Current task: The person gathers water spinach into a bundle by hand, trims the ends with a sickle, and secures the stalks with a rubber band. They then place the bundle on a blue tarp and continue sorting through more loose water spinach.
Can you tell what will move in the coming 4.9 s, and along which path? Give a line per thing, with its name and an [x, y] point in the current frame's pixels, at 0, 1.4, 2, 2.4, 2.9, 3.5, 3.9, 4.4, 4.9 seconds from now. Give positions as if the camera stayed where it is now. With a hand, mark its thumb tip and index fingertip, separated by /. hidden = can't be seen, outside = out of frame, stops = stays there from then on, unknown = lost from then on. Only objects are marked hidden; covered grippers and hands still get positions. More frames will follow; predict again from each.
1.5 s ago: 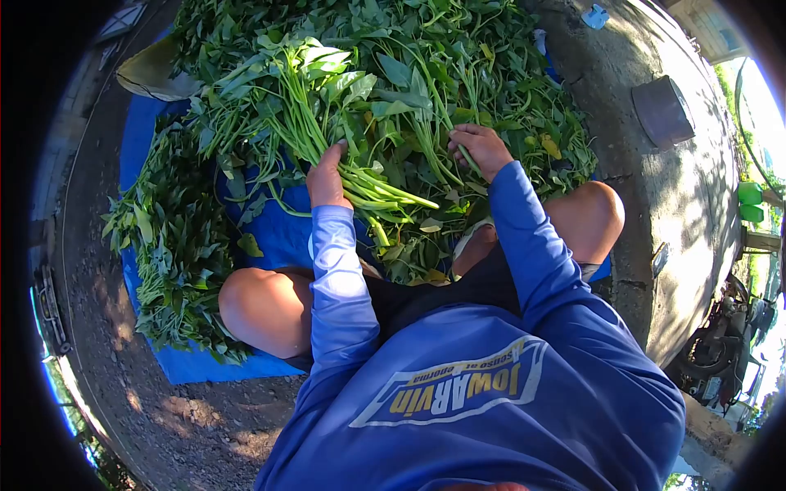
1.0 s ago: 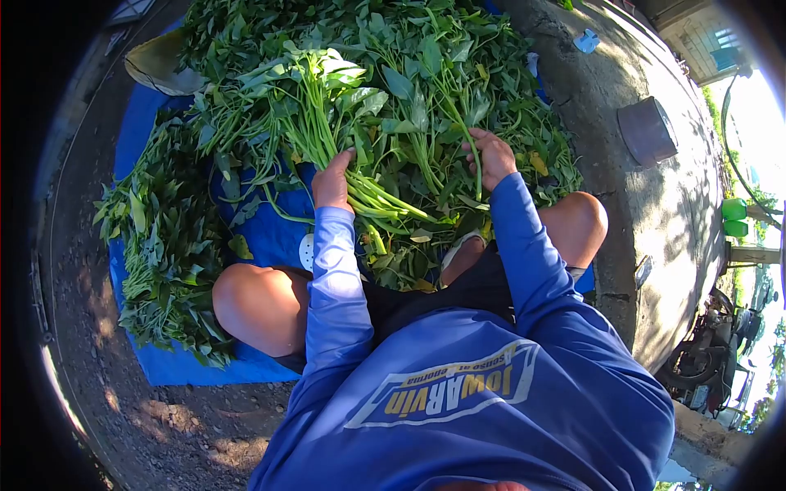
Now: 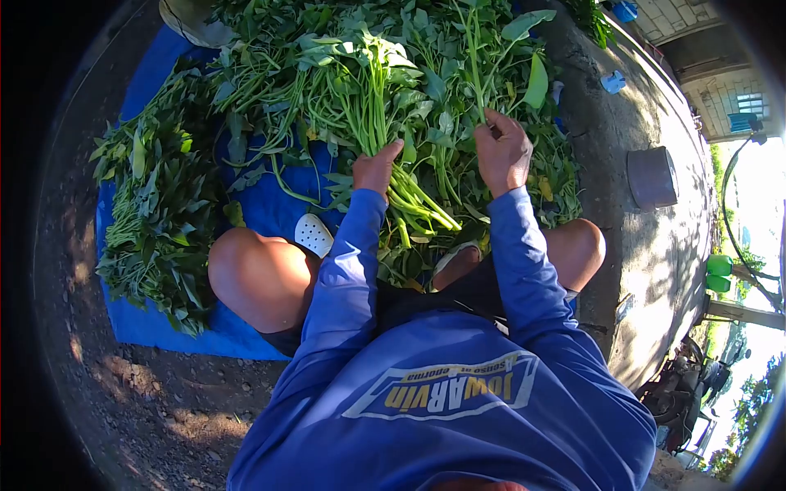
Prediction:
bundle of water spinach: [372, 133] [378, 130] [376, 133] [378, 132] [378, 136] [381, 139] [388, 136] [336, 123] [342, 123]
water spinach stalk: hidden [515, 106] [532, 86] [543, 77] [498, 72] [469, 49] hidden hidden hidden
left hand: [399, 141]/[393, 142] [403, 150]/[394, 147] [401, 154]/[393, 152] [403, 154]/[396, 152] [402, 157]/[394, 157] [409, 157]/[398, 155] [405, 148]/[405, 171] [361, 134]/[349, 133] [366, 137]/[358, 136]
right hand: [480, 130]/[485, 115] [520, 124]/[527, 113] [548, 111]/[537, 101] [543, 100]/[546, 94] [507, 94]/[512, 86] [480, 78]/[482, 69] [410, 158]/[412, 154] [458, 156]/[463, 151] [463, 148]/[463, 139]

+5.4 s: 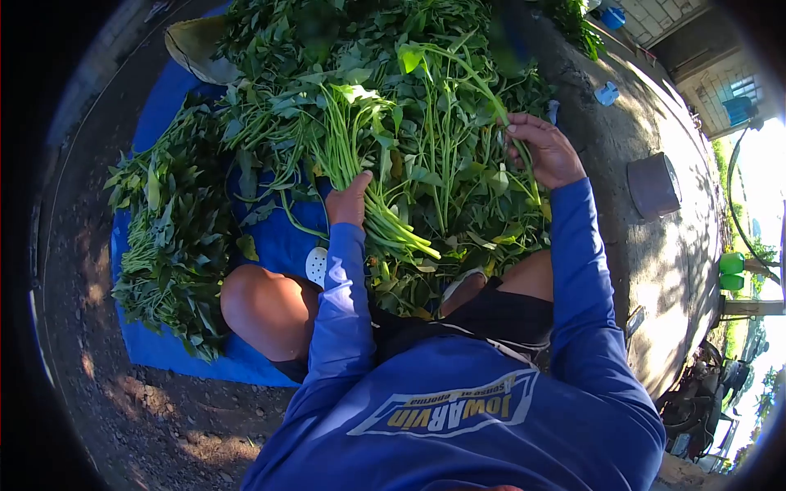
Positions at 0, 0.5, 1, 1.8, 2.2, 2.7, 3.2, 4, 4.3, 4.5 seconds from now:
bundle of water spinach: [343, 162] [355, 159] [381, 176] [356, 165] [336, 162] [354, 157] [362, 157] [383, 177] [383, 173] [334, 164]
water spinach stalk: [494, 101] [480, 108] hidden hidden hidden hidden hidden hidden hidden hidden
water spinach stalk: hidden hidden hidden hidden hidden [464, 136] [492, 89] hidden hidden hidden
left hand: [368, 176]/[358, 175] [380, 173]/[372, 174] [397, 184]/[403, 190] [386, 173]/[388, 170] [366, 173]/[356, 167] [381, 179]/[370, 171] [384, 184]/[359, 180] [405, 207]/[395, 206] [401, 208]/[395, 201] [364, 184]/[353, 176]
right hand: [511, 133]/[501, 127] [502, 157]/[506, 143] [414, 215]/[417, 206] [443, 232]/[438, 228] [457, 185]/[458, 183] [476, 161]/[478, 147] [489, 120]/[494, 118] [419, 185]/[422, 192] [428, 98]/[419, 108] [459, 146]/[464, 150]

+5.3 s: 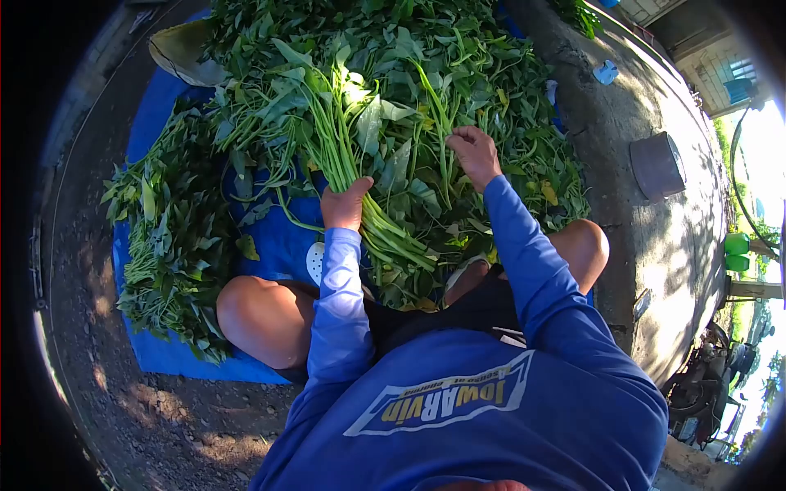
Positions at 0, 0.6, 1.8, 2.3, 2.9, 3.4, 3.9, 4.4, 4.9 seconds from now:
bundle of water spinach: [338, 157] [367, 158] [379, 157] [365, 166] [346, 160] [338, 157] [326, 157] [310, 160] [301, 157]
water spinach stalk: [438, 108] [406, 146] hidden hidden hidden hidden hidden hidden hidden
left hand: [368, 181]/[355, 177] [393, 179]/[385, 176] [404, 187]/[399, 181] [390, 171]/[389, 173] [373, 163]/[363, 156] [373, 162]/[358, 151] [356, 161]/[350, 151] [335, 158]/[338, 154] [329, 157]/[327, 160]
right hand: [447, 141]/[452, 136] [423, 176]/[428, 168] [422, 170]/[415, 160] [420, 216]/[417, 212] [445, 255]/[439, 246] [424, 252]/[428, 254] [486, 230]/[480, 211] [469, 241]/[466, 231] [528, 201]/[529, 186]

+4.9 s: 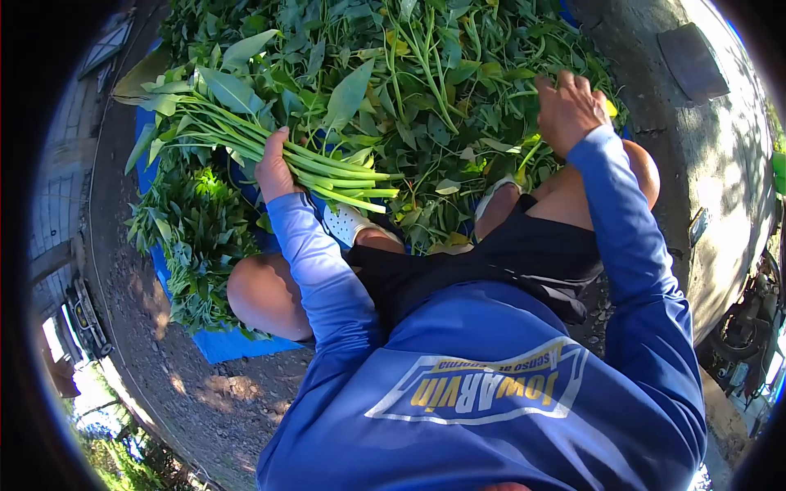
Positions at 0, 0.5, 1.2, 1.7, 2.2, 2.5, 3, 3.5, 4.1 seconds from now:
bundle of water spinach: [255, 139] [295, 115] [330, 104] [330, 122] [285, 127] [286, 125] [286, 125] [292, 118] [302, 110]
water spinach stalk: hidden [421, 38] outside hidden hidden hidden hidden hidden hidden
left hand: [282, 127]/[286, 129] [334, 125]/[325, 124] [363, 114]/[351, 113] [361, 127]/[355, 124] [318, 128]/[305, 124] [320, 126]/[309, 124] [322, 131]/[309, 127] [326, 125]/[317, 124] [340, 121]/[326, 117]
right hand: [532, 109]/[530, 90] [422, 62]/[428, 56] outside [375, 143]/[377, 138] [382, 82]/[402, 71] [388, 73]/[410, 47] [383, 73]/[391, 76] [371, 79]/[381, 79] [441, 26]/[442, 21]

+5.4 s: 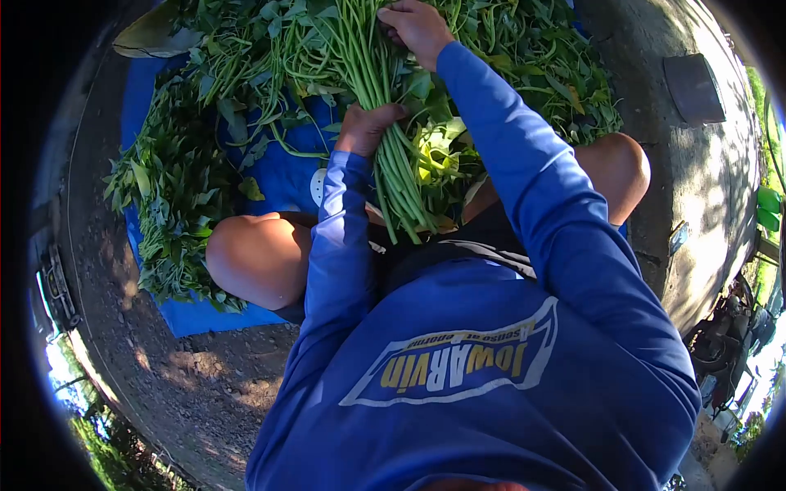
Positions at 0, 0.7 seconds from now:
bundle of water spinach: [371, 86] [317, 64]
left hand: [393, 105]/[391, 105] [355, 74]/[361, 72]
right hand: [384, 14]/[387, 13] [427, 181]/[423, 184]

